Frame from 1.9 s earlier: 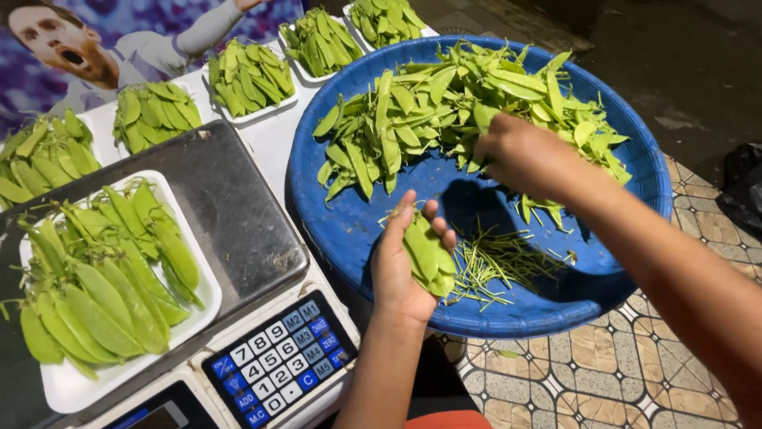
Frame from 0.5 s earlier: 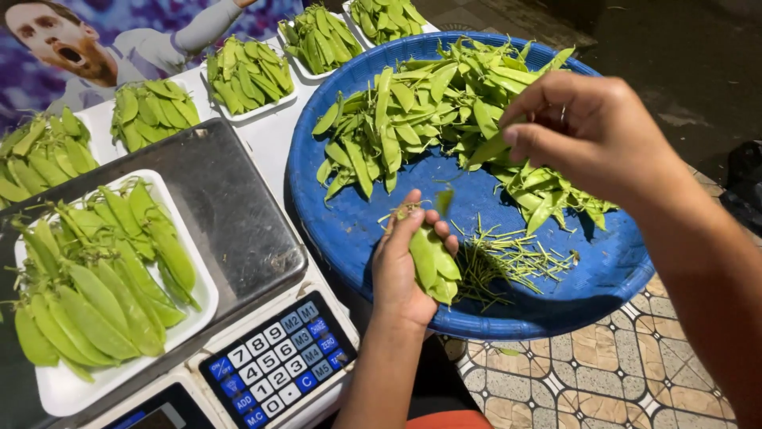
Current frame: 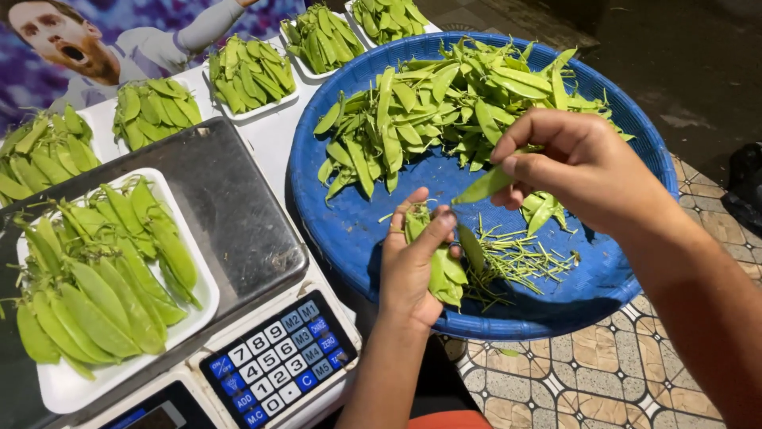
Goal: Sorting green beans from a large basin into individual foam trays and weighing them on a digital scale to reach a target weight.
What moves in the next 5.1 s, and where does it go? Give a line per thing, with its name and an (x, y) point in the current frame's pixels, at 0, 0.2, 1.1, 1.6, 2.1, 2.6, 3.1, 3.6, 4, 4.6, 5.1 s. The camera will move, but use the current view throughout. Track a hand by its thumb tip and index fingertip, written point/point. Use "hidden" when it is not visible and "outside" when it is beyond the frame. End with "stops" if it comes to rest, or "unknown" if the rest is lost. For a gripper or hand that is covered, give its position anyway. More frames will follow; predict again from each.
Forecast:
bunch of green pea pods: (441, 265) (441, 264) (438, 263) (424, 252) (428, 257) (430, 259) (448, 267) (432, 260) stops
green pea pod: (486, 185) (483, 184) (473, 236) (436, 232) (449, 242) (454, 257) hidden hidden hidden hidden hidden
green pea pod: hidden hidden hidden hidden hidden (521, 192) (436, 209) (405, 221) (427, 229) hidden hidden
left hand: (451, 218)/(424, 193) (454, 222)/(424, 193) (434, 211)/(418, 193) (418, 210)/(415, 197) (413, 211)/(411, 196) (417, 209)/(411, 193) (450, 214)/(438, 198) (422, 210)/(409, 193) (410, 201)/(423, 202) (433, 218)/(421, 210) (433, 217)/(421, 211)
right hand: (502, 161)/(495, 165) (494, 171)/(495, 166) (489, 191)/(490, 190) (433, 259)/(441, 264) (526, 187)/(503, 149) (521, 171)/(504, 155) (441, 216)/(424, 196) (471, 269)/(471, 269) (486, 198)/(479, 188) (528, 180)/(505, 183) (523, 180)/(499, 174)

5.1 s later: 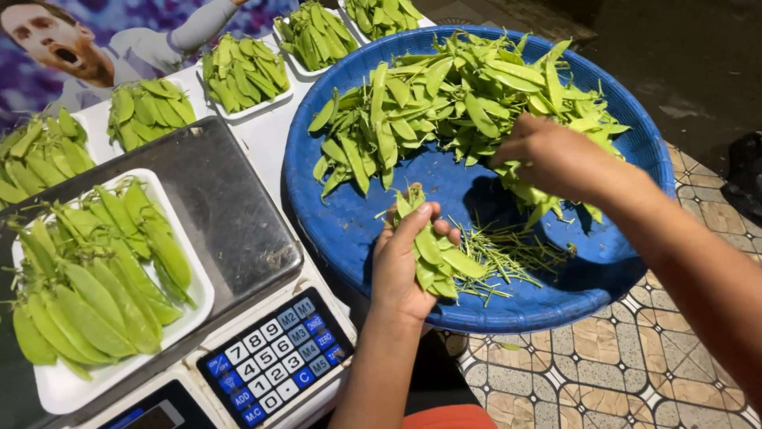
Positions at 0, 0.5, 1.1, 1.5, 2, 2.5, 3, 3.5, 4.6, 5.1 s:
bunch of green pea pods: (432, 250) (435, 250) (435, 249) (435, 250) (448, 256) (451, 257) (443, 254) stops
green pea pod: hidden hidden (523, 119) (527, 105) (465, 170) (468, 152) (477, 190) (478, 223) (497, 236) (445, 232)
left hand: (430, 210)/(418, 205) (432, 209)/(421, 205) (433, 210)/(426, 209) (431, 209)/(424, 208) (465, 222)/(442, 194) (470, 226)/(449, 189) (450, 215)/(437, 186) (453, 215)/(435, 186) (454, 214)/(444, 193) (438, 205)/(431, 189)
right hand: (519, 172)/(496, 167) (521, 158)/(511, 155) (528, 132)/(525, 135) (517, 134)/(512, 134) (470, 197)/(469, 191) (466, 180)/(467, 175) (475, 196)/(467, 191) (485, 219)/(457, 202) (487, 232)/(484, 225) (433, 218)/(437, 215)

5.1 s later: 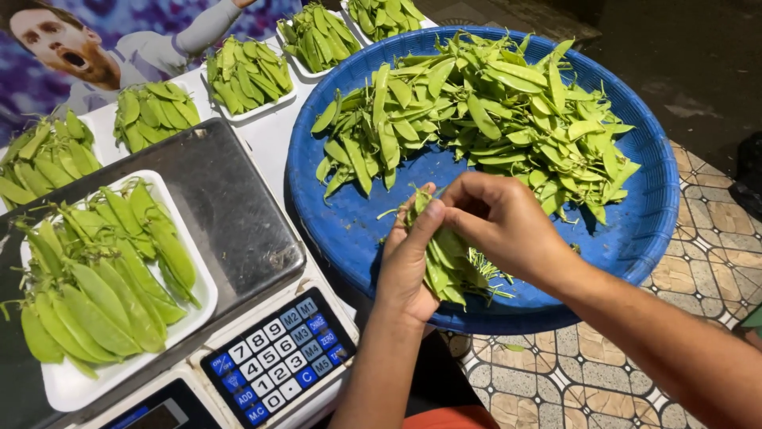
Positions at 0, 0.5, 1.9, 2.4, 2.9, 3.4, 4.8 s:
bunch of green pea pods: (445, 254) (438, 251) (428, 250) (430, 253) (430, 250) (432, 252) (405, 271)
plump green pea pod: hidden hidden hidden (434, 214) (429, 239) (432, 238) (409, 267)
left hand: (439, 207)/(431, 191) (433, 209)/(420, 189) (408, 207)/(394, 189) (404, 198)/(408, 184) (415, 208)/(398, 189) (415, 206)/(398, 189) (390, 237)/(366, 205)
right hand: (433, 220)/(438, 217) (507, 203)/(524, 178) (473, 210)/(483, 194) (448, 225)/(432, 209) (443, 179)/(445, 176) (449, 173)/(452, 168) (503, 218)/(446, 196)

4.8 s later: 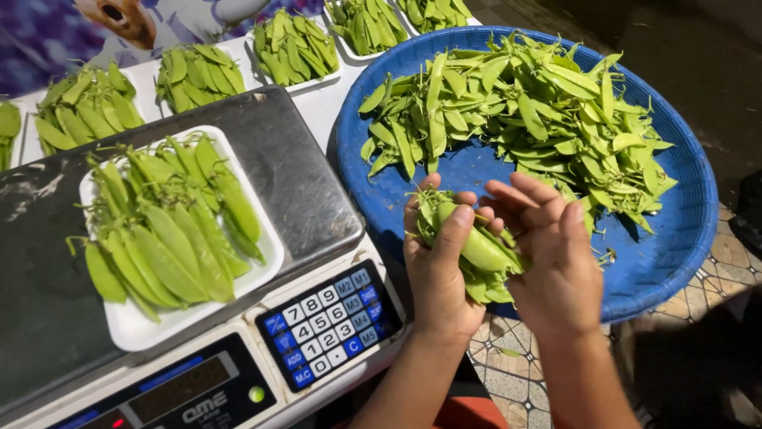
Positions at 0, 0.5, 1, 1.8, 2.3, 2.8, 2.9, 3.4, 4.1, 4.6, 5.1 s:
bunch of green pea pods: (472, 248) (434, 280) (436, 303) (441, 315) (456, 293) (488, 284) (474, 280) (426, 329) (361, 296) (357, 282) (293, 253)
plump green pea pod: (476, 244) (438, 282) (450, 310) (463, 331) hidden hidden hidden hidden hidden hidden hidden
left hand: (465, 212)/(434, 181) (422, 244)/(392, 205) (434, 276)/(402, 227) (470, 308)/(421, 242) (498, 310)/(458, 245) (524, 328)/(468, 238) (524, 315)/(461, 243) (429, 288)/(419, 249) (314, 395)/(304, 291) (325, 344)/(302, 300) (267, 300)/(263, 262)
right hand: (581, 204)/(513, 181) (566, 269)/(509, 230) (558, 352)/(495, 258) (551, 334)/(490, 257) (521, 285)/(468, 241) (482, 298)/(470, 312) (477, 295)/(464, 307) (402, 297)/(387, 293) (369, 283)/(369, 291) (344, 274)/(331, 266) (268, 244)/(250, 251)

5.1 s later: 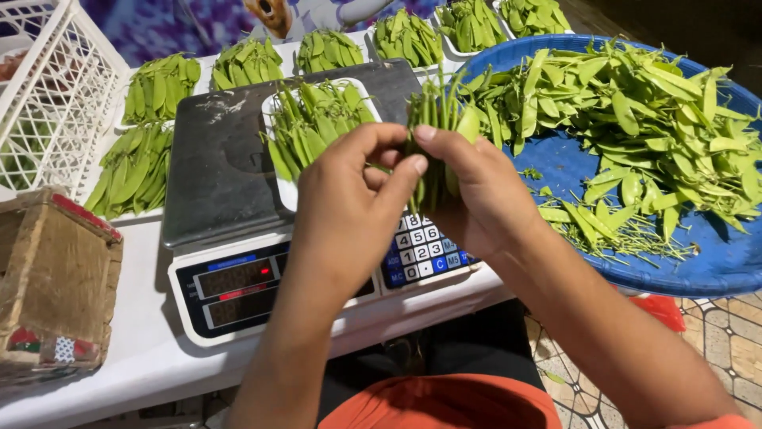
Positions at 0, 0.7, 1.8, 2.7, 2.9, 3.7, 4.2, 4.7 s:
bunch of green pea pods: (438, 141) (382, 105) (350, 57) (336, 64) (335, 62) (329, 69) (337, 65) (336, 64)
left hand: (419, 164)/(417, 141) (350, 96)/(354, 91) (325, 50)/(331, 67) (319, 62)/(323, 72) (316, 62)/(321, 73) (314, 69)/(316, 81) (320, 67)/(322, 77) (321, 65)/(322, 78)
right hand: (419, 134)/(399, 143) (360, 77)/(361, 93) (320, 31)/(320, 47) (314, 24)/(311, 47) (312, 25)/(310, 47) (306, 32)/(302, 53) (315, 29)/(314, 50) (312, 28)/(312, 50)

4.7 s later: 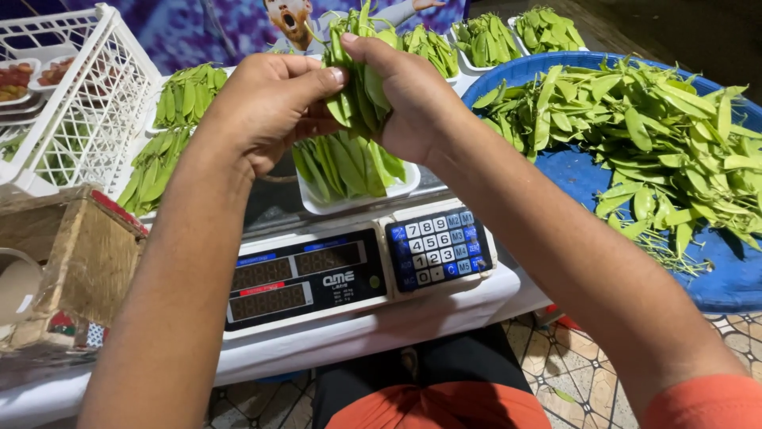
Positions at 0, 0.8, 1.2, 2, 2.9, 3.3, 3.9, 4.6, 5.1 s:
bunch of green pea pods: (358, 74) (367, 75) (366, 75) (366, 65) (370, 69) (370, 66) (381, 85) (382, 117) (390, 108)
left hand: (345, 74)/(345, 86) (357, 77)/(352, 90) (354, 79)/(353, 87) (353, 78)/(355, 75) (358, 70)/(349, 79) (354, 78)/(343, 89) (334, 78)/(313, 86) (323, 120)/(316, 130) (300, 127)/(287, 131)
right hand: (339, 40)/(337, 60) (347, 42)/(347, 61) (346, 41)/(344, 64) (352, 49)/(346, 74) (354, 51)/(366, 59) (370, 58)/(374, 63) (364, 61)/(369, 67) (354, 104)/(370, 111) (358, 91)/(383, 96)

